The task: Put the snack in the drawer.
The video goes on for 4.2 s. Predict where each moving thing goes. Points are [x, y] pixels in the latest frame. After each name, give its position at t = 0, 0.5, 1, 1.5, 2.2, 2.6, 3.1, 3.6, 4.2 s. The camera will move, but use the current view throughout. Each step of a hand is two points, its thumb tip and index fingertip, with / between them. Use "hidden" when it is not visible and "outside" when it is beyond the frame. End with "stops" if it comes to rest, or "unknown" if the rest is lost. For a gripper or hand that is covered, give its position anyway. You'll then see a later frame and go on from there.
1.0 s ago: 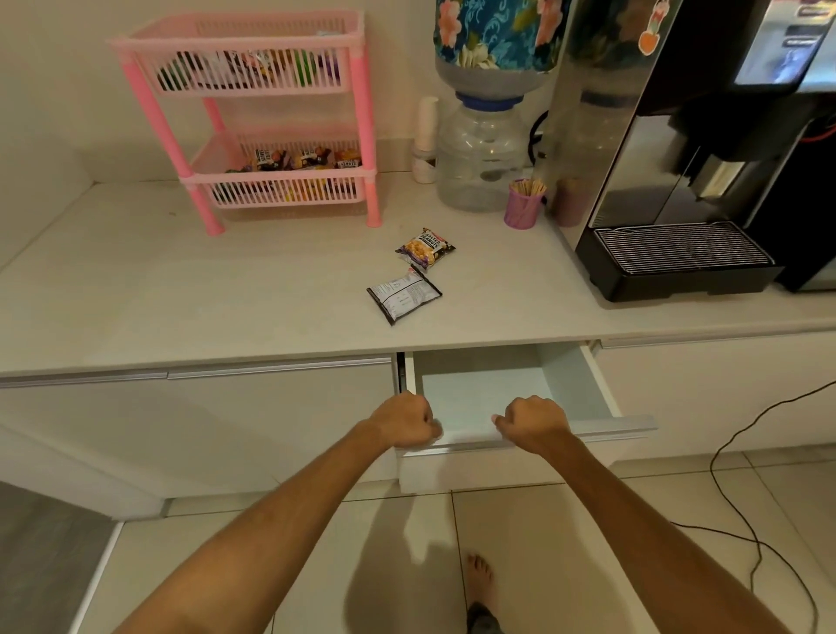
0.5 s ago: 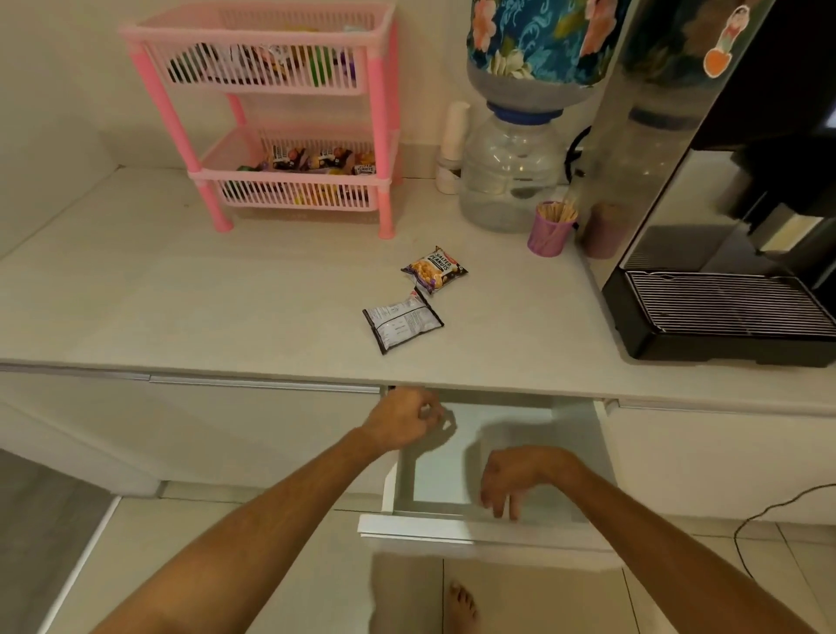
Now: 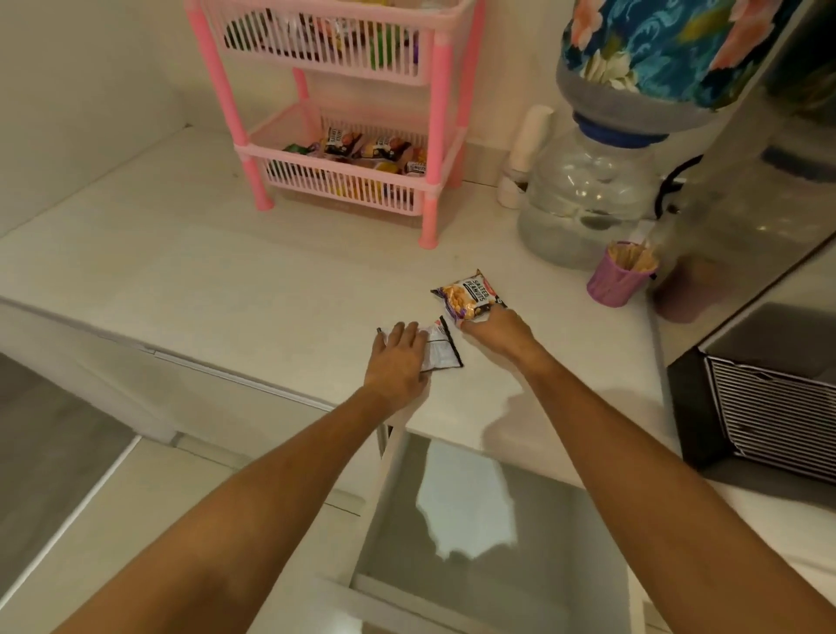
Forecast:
white drawer: [490, 543] [490, 543] [490, 543] [490, 543] [490, 543] [490, 543] [506, 541] [511, 496] [506, 473]
orange and purple salted peanut packet: [469, 297] [464, 290] [500, 352] [503, 552] [466, 562] outside outside outside hidden
silver snack packet with dark edges: [428, 348] [427, 339] [465, 415] [445, 512] [429, 514] [425, 507] hidden hidden hidden
left hand: [426, 370]/[421, 328] [423, 358]/[412, 323] [453, 435]/[447, 400] [441, 530]/[440, 493] [459, 533]/[456, 499] outside/[453, 568] [428, 612]/[464, 483] [446, 520]/[464, 432] [447, 483]/[461, 422]
right hand: [457, 321]/[479, 309] [451, 314]/[489, 287] [489, 379]/[506, 333] [508, 566]/[498, 499] [483, 542]/[497, 486] [462, 586]/[468, 567] [466, 521]/[472, 537] [447, 555]/[460, 547] [473, 522]/[472, 474]

